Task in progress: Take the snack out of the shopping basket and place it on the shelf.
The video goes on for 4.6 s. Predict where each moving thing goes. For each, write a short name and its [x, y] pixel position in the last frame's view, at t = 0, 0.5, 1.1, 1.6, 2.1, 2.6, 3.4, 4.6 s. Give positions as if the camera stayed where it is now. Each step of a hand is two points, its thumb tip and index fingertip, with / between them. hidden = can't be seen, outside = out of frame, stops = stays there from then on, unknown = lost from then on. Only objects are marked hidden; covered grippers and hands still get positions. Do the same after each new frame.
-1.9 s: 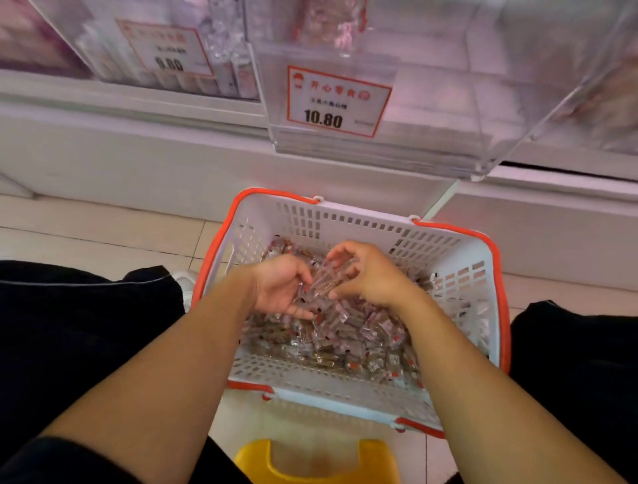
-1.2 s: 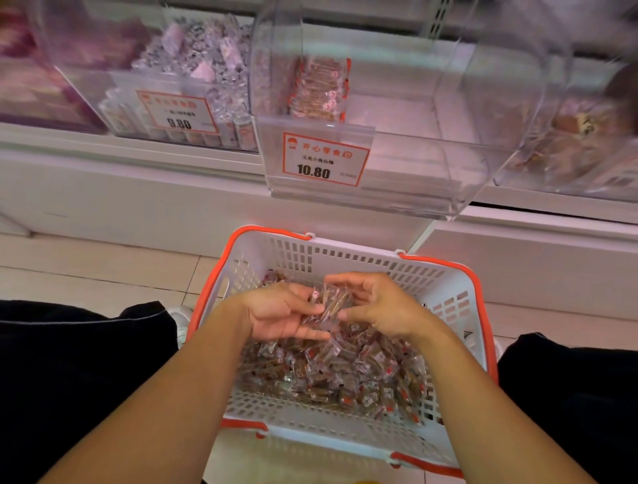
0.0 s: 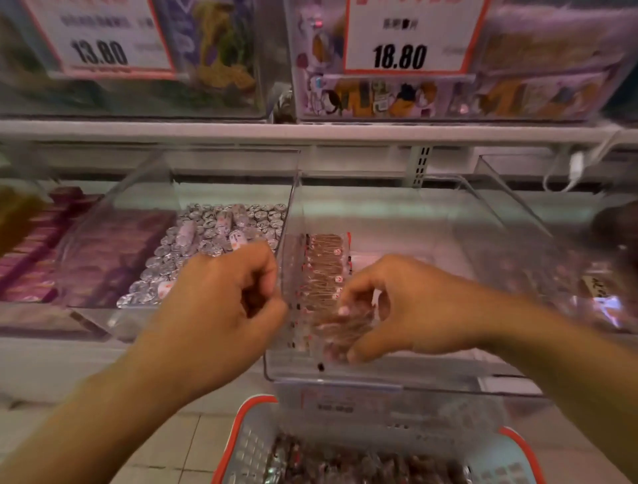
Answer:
bunch of clear-wrapped brown snacks: [341, 329] [320, 341] [328, 331] stops
left hand: [276, 297]/[263, 297] [278, 306]/[259, 303] [289, 418]/[239, 466] outside outside outside outside outside
right hand: [346, 360]/[345, 329] [319, 378]/[327, 332] [349, 393]/[351, 405] outside outside outside outside outside/[362, 467]

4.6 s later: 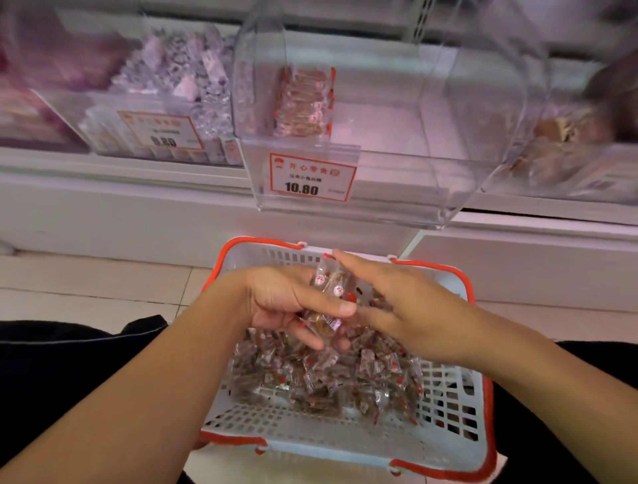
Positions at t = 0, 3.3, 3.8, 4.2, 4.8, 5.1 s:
bunch of clear-wrapped brown snacks: [330, 297] hidden hidden hidden [296, 185] [296, 185]

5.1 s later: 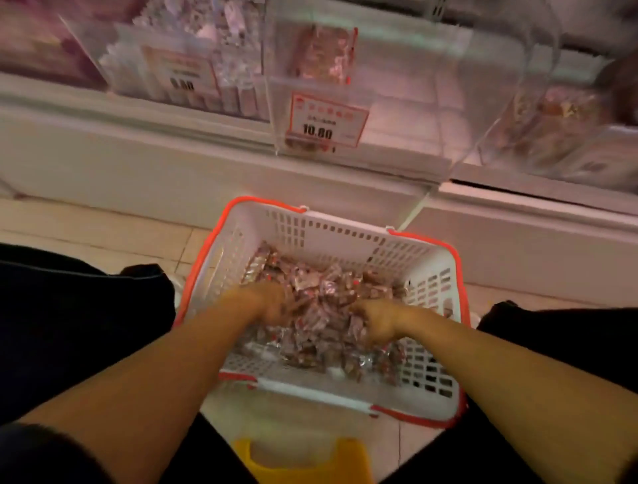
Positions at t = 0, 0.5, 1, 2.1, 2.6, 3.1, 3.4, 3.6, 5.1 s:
bunch of clear-wrapped brown snacks: hidden hidden hidden [325, 247] [323, 247] [330, 245] [329, 240] [331, 238] [382, 63]
left hand: [291, 320]/[281, 315] [280, 293]/[244, 285] [254, 287]/[250, 286] [321, 235]/[331, 241] [333, 252]/[338, 228] [333, 249]/[328, 237] [332, 234]/[331, 231] [323, 230]/[329, 215] [353, 106]/[336, 106]
right hand: [357, 346]/[357, 317] [344, 302]/[388, 286] [341, 300]/[353, 296] [335, 233]/[334, 234] [329, 250]/[334, 244] [342, 244]/[340, 224] [340, 245]/[326, 232] [336, 248]/[333, 227] [383, 72]/[400, 56]

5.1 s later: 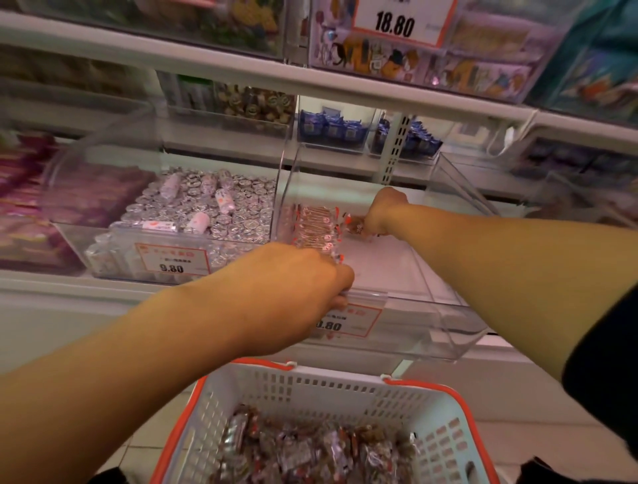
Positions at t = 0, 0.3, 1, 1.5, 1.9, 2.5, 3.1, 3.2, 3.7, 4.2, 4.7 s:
bunch of clear-wrapped brown snacks: hidden hidden hidden hidden hidden hidden outside outside outside outside [322, 459]
left hand: [356, 294]/[339, 294] [358, 294]/[339, 293] [357, 293]/[348, 274] outside outside outside outside outside outside/[286, 478] outside [299, 433]/[308, 433]
right hand: [358, 230]/[370, 216] [366, 233]/[378, 222] [364, 195]/[361, 187] outside outside outside outside outside outside outside [331, 459]/[332, 439]

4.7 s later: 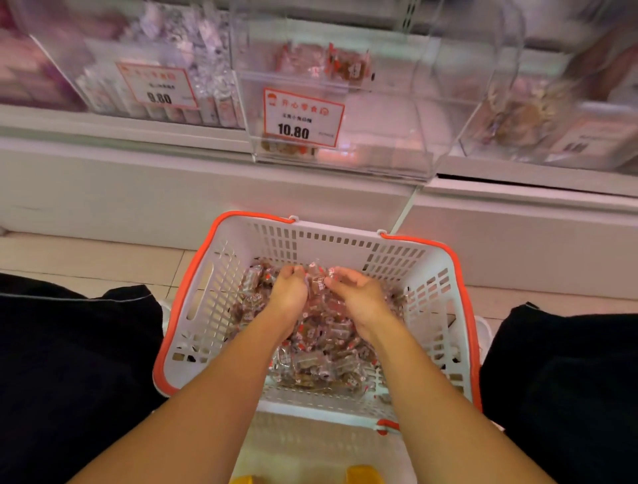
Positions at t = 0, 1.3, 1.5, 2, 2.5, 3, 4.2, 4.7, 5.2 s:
bunch of clear-wrapped brown snacks: [317, 284] [346, 189] [350, 93] [347, 66] [346, 63] [345, 63] hidden hidden hidden
bunch of clear-wrapped brown snacks: hidden hidden hidden hidden hidden hidden hidden [311, 359] [303, 348]
left hand: [298, 266]/[308, 270] [349, 148]/[347, 153] [354, 58]/[358, 44] [245, 6]/[216, 43] [246, 17]/[222, 50] [250, 16]/[224, 45] [288, 376]/[271, 359] [314, 360]/[287, 339] [301, 356]/[290, 359]
right hand: [323, 281]/[326, 271] [329, 211]/[328, 170] [337, 124]/[338, 86] [348, 77]/[360, 65] [344, 78]/[357, 69] [335, 82]/[348, 71] [323, 362]/[351, 362] [322, 374]/[329, 357] [337, 352]/[340, 344]

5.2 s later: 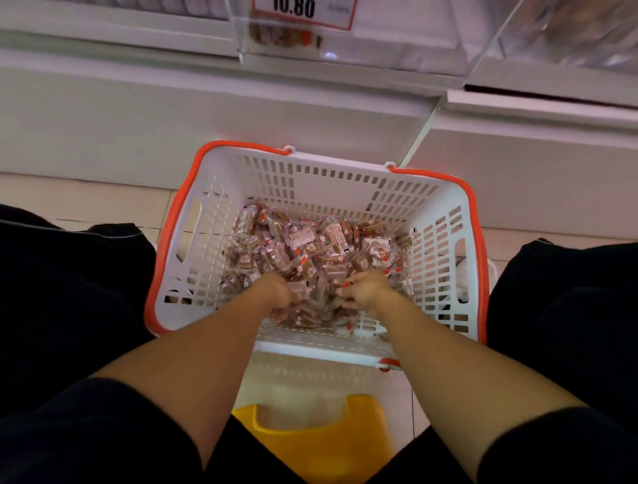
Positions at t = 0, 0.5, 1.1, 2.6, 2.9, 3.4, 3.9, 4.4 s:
bunch of clear-wrapped brown snacks: [302, 292] [319, 252] [323, 240] [320, 231] [325, 224] [327, 215] [344, 150] outside
left hand: [300, 300]/[289, 303] [314, 257]/[318, 241] [315, 238]/[322, 239] [314, 207]/[316, 213] [310, 200]/[335, 206] [308, 186]/[326, 199] [324, 91]/[331, 134] outside
right hand: [337, 296]/[341, 288] [334, 248]/[334, 234] [345, 216]/[343, 212] [316, 225]/[320, 196] [335, 204]/[326, 205] [344, 194]/[317, 202] [324, 178]/[331, 139] outside

